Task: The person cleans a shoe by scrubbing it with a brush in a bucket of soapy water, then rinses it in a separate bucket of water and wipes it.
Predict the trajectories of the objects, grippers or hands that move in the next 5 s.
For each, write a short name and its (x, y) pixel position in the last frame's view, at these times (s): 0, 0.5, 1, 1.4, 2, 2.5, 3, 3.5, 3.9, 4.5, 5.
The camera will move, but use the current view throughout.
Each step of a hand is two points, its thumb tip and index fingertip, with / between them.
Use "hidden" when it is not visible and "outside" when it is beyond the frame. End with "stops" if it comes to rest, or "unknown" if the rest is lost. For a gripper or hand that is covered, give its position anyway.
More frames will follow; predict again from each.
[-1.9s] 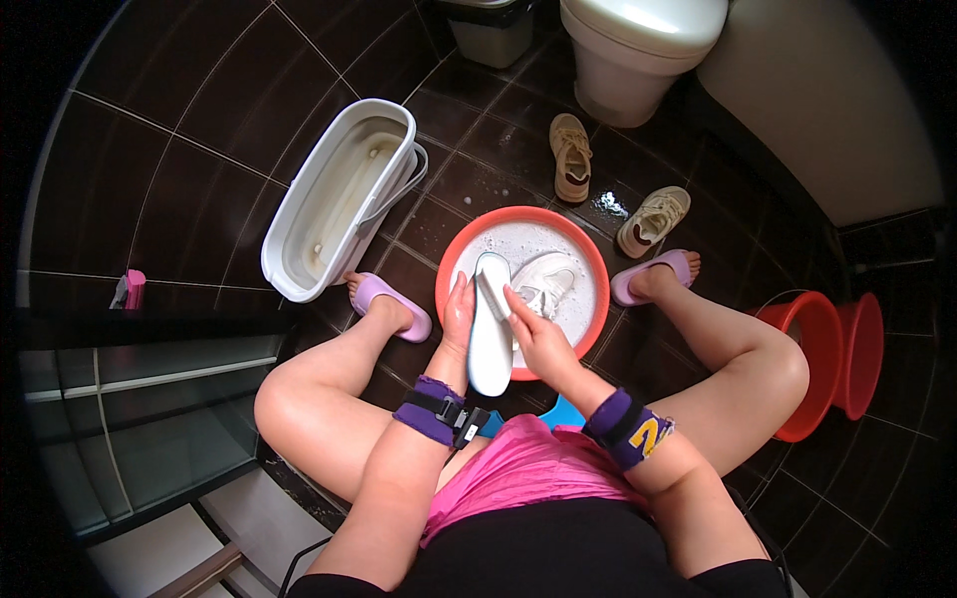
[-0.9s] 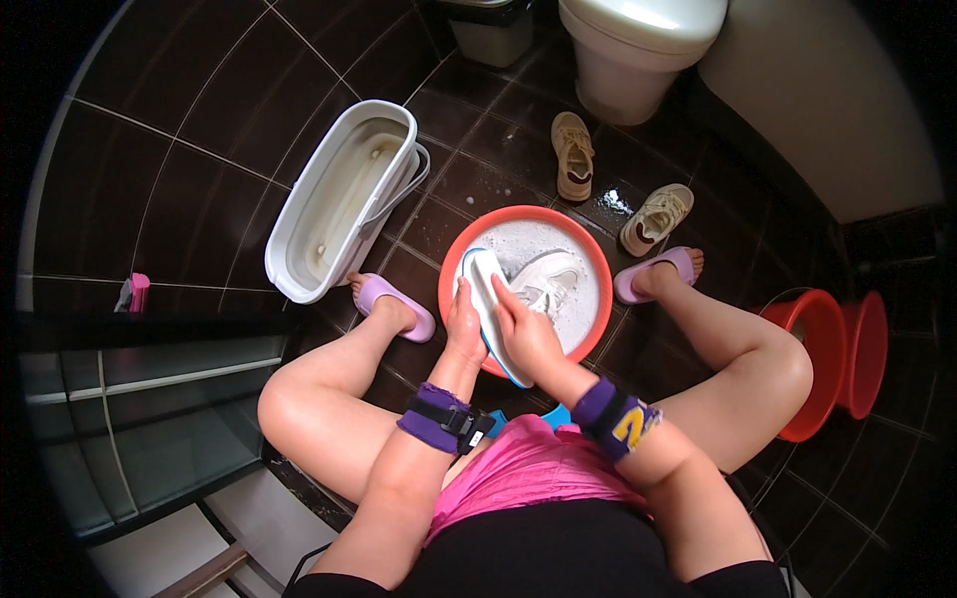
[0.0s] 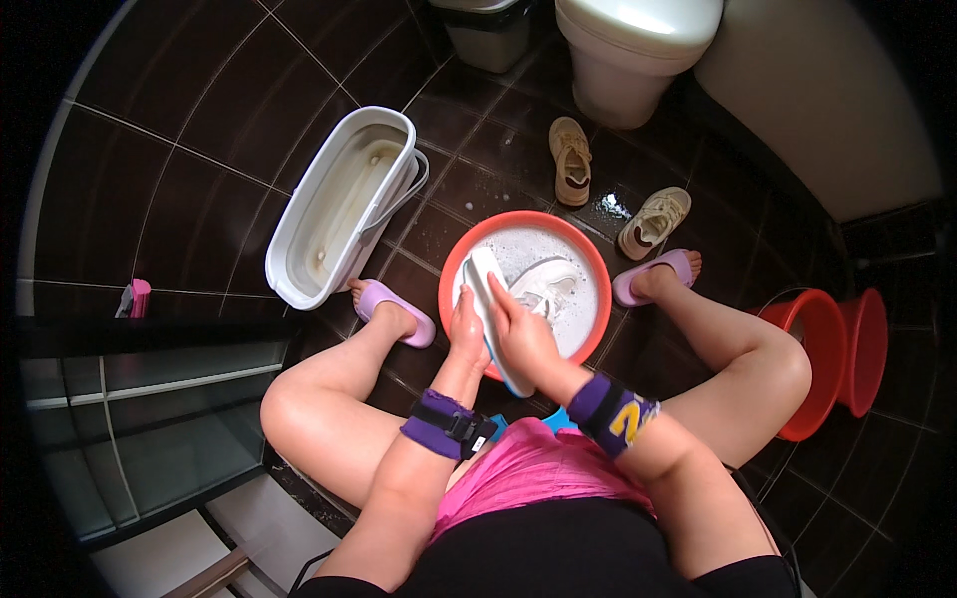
white and blue scrub brush: (492, 284) (485, 321) (490, 293) (568, 252) (571, 222) hidden hidden hidden hidden hidden hidden
white and blue insole: (492, 329) (478, 300) (484, 302) (490, 271) (500, 245) (508, 225) (530, 297) (562, 305) (563, 312) (550, 291) (501, 309)
left hand: (463, 281)/(484, 271) (454, 275)/(476, 266) (457, 272)/(476, 263) (469, 231)/(485, 229) (494, 237)/(490, 234) (497, 213)/(499, 211) (514, 279)/(521, 284) (560, 295)/(527, 273) (559, 273)/(549, 270) (524, 231)/(540, 253) (462, 257)/(486, 275)
right hand: (497, 309)/(494, 276) (494, 333)/(489, 299) (495, 316)/(493, 286) (562, 262)/(571, 246) (568, 233)/(576, 237) (533, 251)/(539, 237) (544, 302)/(543, 280) (567, 317)/(568, 290) (575, 317)/(567, 303) (599, 312)/(587, 288) (527, 327)/(524, 300)

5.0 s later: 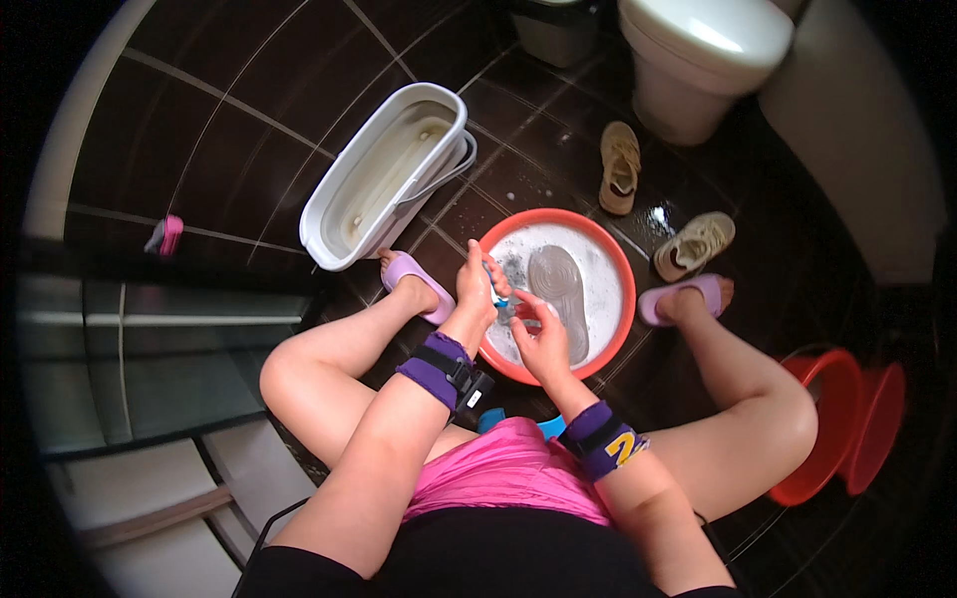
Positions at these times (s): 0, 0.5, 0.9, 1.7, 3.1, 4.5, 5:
white and blue insole: (498, 299) (387, 328) (445, 329) (537, 275) (513, 353) (428, 350) (403, 359)
white lace-up sneaker: (558, 300) (558, 300) (558, 300) (558, 295) (527, 270) (509, 315) (472, 337)
left hand: (469, 241)/(490, 264) (374, 332)/(375, 313) (434, 324)/(447, 327) (522, 274)/(480, 264) (451, 344)/(403, 293) (404, 362)/(385, 326) (391, 355)/(387, 340)
right hand: (518, 322)/(520, 295) (392, 326)/(398, 327) (453, 336)/(461, 329) (525, 272)/(535, 272) (495, 357)/(506, 341) (418, 352)/(426, 361) (392, 359)/(403, 368)

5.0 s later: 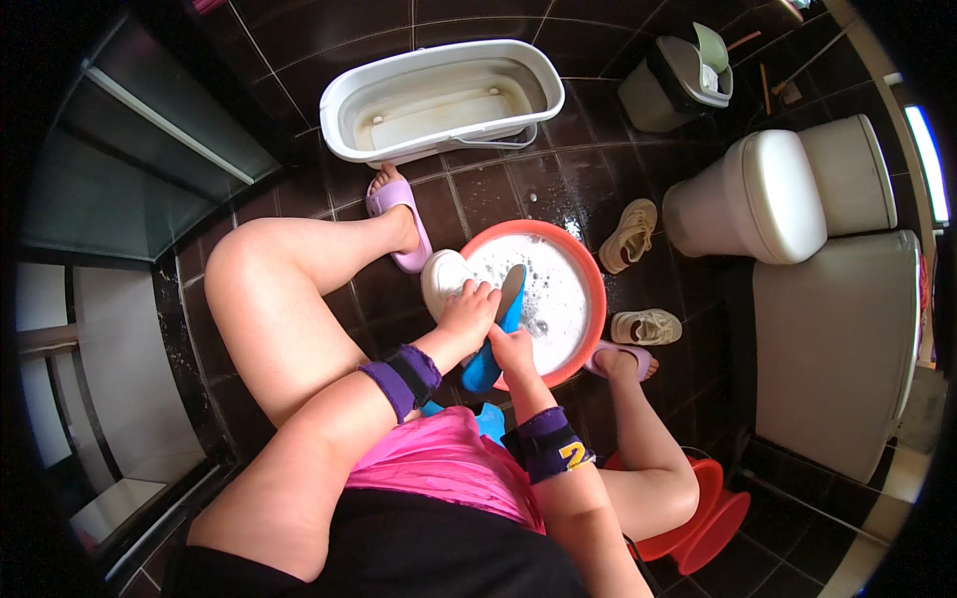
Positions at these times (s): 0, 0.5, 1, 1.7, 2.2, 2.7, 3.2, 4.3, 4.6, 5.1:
white and blue insole: (499, 329) (547, 343) (597, 323) (577, 358) (523, 373) (457, 328) (421, 288) (429, 279) hidden hidden
white lace-up sneaker: (456, 303) (503, 324) (550, 328) (528, 306) (465, 297) (413, 267) (397, 259) (402, 251) (398, 255) (393, 254)
left hand: (483, 318)/(490, 300) (512, 329)/(529, 311) (548, 332)/(568, 322) (541, 311)/(543, 301) (493, 302)/(489, 296) (445, 273)/(442, 265) (423, 263)/(421, 254) stops
right hand: (487, 324)/(489, 337) (531, 345)/(538, 334) (585, 320)/(584, 313) (561, 366)/(580, 336) (512, 367)/(534, 341) (439, 311)/(456, 302) (403, 308)/(437, 278) (425, 297)/(446, 288) (423, 284)/(435, 282) (415, 292)/(424, 283)

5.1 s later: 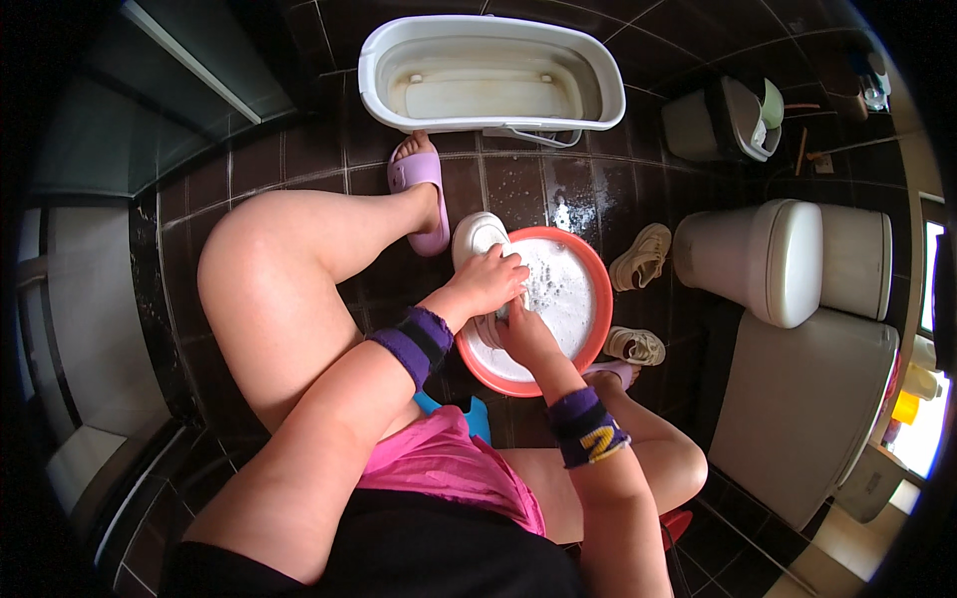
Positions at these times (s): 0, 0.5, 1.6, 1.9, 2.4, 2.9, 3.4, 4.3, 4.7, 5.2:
white and blue scrub brush: hidden hidden hidden hidden hidden hidden (660, 316) (662, 348) (667, 346) (675, 344)
white lace-up sneaker: (486, 275) (505, 279) (666, 368) (669, 350) (661, 298) (656, 290) (658, 301) (659, 312) (656, 317) (651, 321)
left hand: (522, 290)/(519, 278) (531, 292)/(529, 279) (671, 383)/(651, 386) (658, 342)/(656, 340) (657, 297)/(658, 293) (653, 291)/(650, 288) (654, 298)/(652, 294) (656, 305)/(656, 303) (658, 336)/(654, 315) (656, 315)/(651, 313)
right hand: (501, 322)/(509, 311) (509, 334)/(515, 331) (659, 376)/(665, 373) (672, 372)/(672, 361) (650, 311)/(653, 311) (621, 323)/(617, 321) (656, 327)/(663, 312) (659, 350)/(660, 348) (637, 371)/(635, 361) (672, 358)/(672, 344)

